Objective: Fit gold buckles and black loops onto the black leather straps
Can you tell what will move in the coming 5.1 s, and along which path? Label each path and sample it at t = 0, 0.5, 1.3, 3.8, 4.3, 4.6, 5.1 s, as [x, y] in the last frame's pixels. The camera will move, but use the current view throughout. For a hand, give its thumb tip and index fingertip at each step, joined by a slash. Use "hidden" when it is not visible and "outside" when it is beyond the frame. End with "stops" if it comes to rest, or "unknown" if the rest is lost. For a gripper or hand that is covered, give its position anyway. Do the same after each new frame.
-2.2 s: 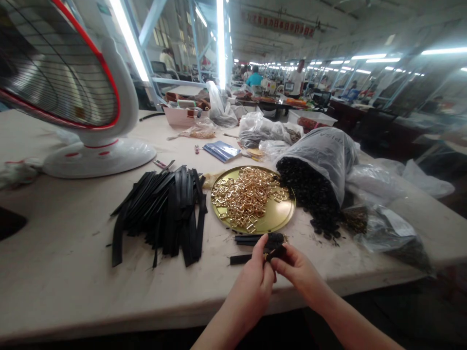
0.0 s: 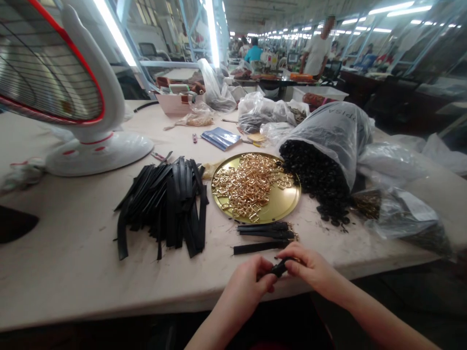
black leather strap with gold buckle: [279, 268] [281, 256] [278, 265] hidden hidden hidden hidden
left hand: [272, 279]/[274, 277] [275, 263]/[275, 264] [283, 272]/[284, 258] unknown
right hand: [284, 267]/[276, 261] [286, 257]/[283, 250] [287, 261]/[286, 263] unknown

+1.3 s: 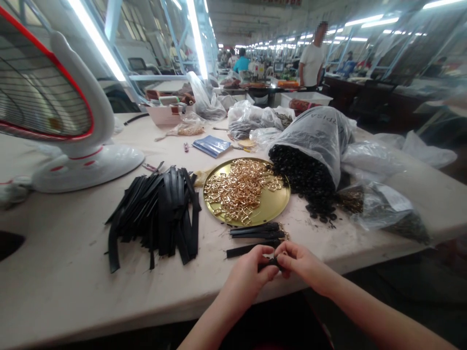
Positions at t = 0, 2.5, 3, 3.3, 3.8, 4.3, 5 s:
black leather strap: hidden hidden hidden hidden [275, 270] [284, 267] [283, 252]

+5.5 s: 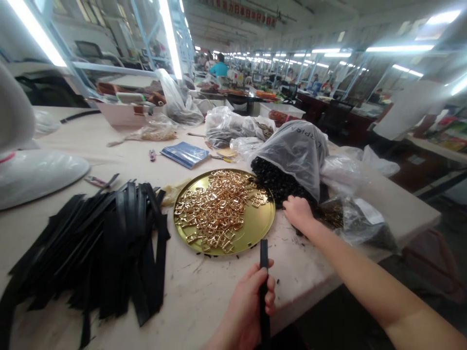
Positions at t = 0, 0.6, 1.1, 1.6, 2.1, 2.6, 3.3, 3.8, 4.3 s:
black leather strap: [264, 287] [271, 297] [271, 290] [266, 273] [272, 285] [292, 300] [294, 299] [296, 305] [285, 283]
small black loop: [289, 233] [279, 251] [280, 251] [284, 251] [290, 259] [293, 255] [291, 250] [292, 252] [296, 264]
left hand: [267, 269]/[272, 263] [274, 275]/[281, 275] [275, 274]/[284, 273] [271, 276]/[271, 258] [280, 288]/[282, 275] [304, 289]/[302, 286] [300, 282]/[303, 275] [302, 286]/[305, 279] [290, 283]/[292, 292]
right hand: [283, 209]/[286, 207] [283, 251]/[273, 248] [282, 248]/[273, 244] [288, 249]/[281, 246] [297, 256]/[287, 254] [295, 251]/[287, 252] [293, 246]/[286, 249] [294, 248]/[287, 250] [303, 264]/[294, 257]

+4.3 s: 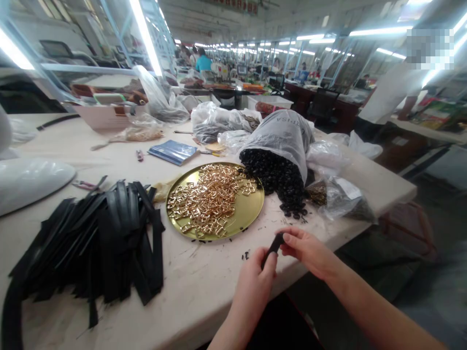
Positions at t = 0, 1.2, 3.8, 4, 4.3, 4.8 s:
black leather strap: [270, 255] [219, 241] hidden [236, 256] [232, 265] [234, 270]
gold metal buckle: hidden [238, 205] hidden [235, 248] [232, 259] [237, 245]
left hand: [274, 254]/[277, 262] [226, 225]/[228, 234] unknown
right hand: [284, 237]/[278, 233] [241, 209]/[241, 211] unknown

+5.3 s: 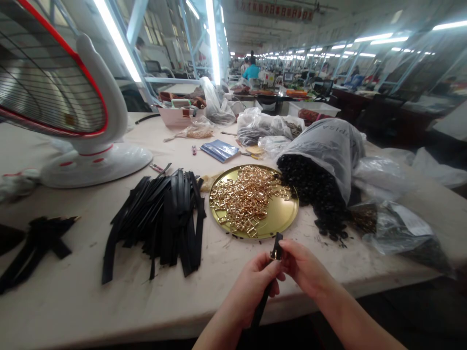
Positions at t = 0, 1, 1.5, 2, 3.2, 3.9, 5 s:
black leather strap: [268, 280] [273, 282] [273, 276] [273, 271] [253, 253] [270, 259] [269, 271]
gold metal buckle: [274, 255] [281, 258] [282, 257] [276, 248] [281, 293] [297, 262] [290, 243]
left hand: [282, 260]/[282, 267] [276, 258]/[284, 269] [279, 253]/[283, 264] [278, 255]/[282, 264] [243, 241]/[247, 237] [268, 269]/[270, 272] [276, 256]/[277, 265]
right hand: [281, 242]/[282, 254] [282, 242]/[288, 259] [282, 237]/[286, 253] [279, 248]/[277, 249] [282, 290]/[278, 285] [299, 254]/[300, 260] [295, 246]/[293, 238]

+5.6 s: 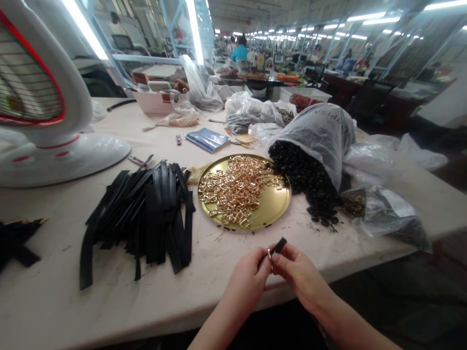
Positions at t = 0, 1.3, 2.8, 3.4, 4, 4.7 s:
black leather strap: [266, 261] [269, 267] [267, 244] [263, 255] [265, 257] [269, 253]
small black loop: hidden hidden [310, 209] [277, 227] [276, 240] [277, 238]
left hand: [273, 260]/[275, 268] [278, 255]/[278, 266] [274, 236]/[273, 244] [275, 239]/[274, 244] [269, 257]/[271, 262] [272, 251]/[272, 257]
right hand: [276, 254]/[273, 248] [278, 245]/[281, 253] [307, 213]/[305, 212] [282, 229]/[282, 226] [280, 239]/[273, 232] [280, 238]/[276, 231]

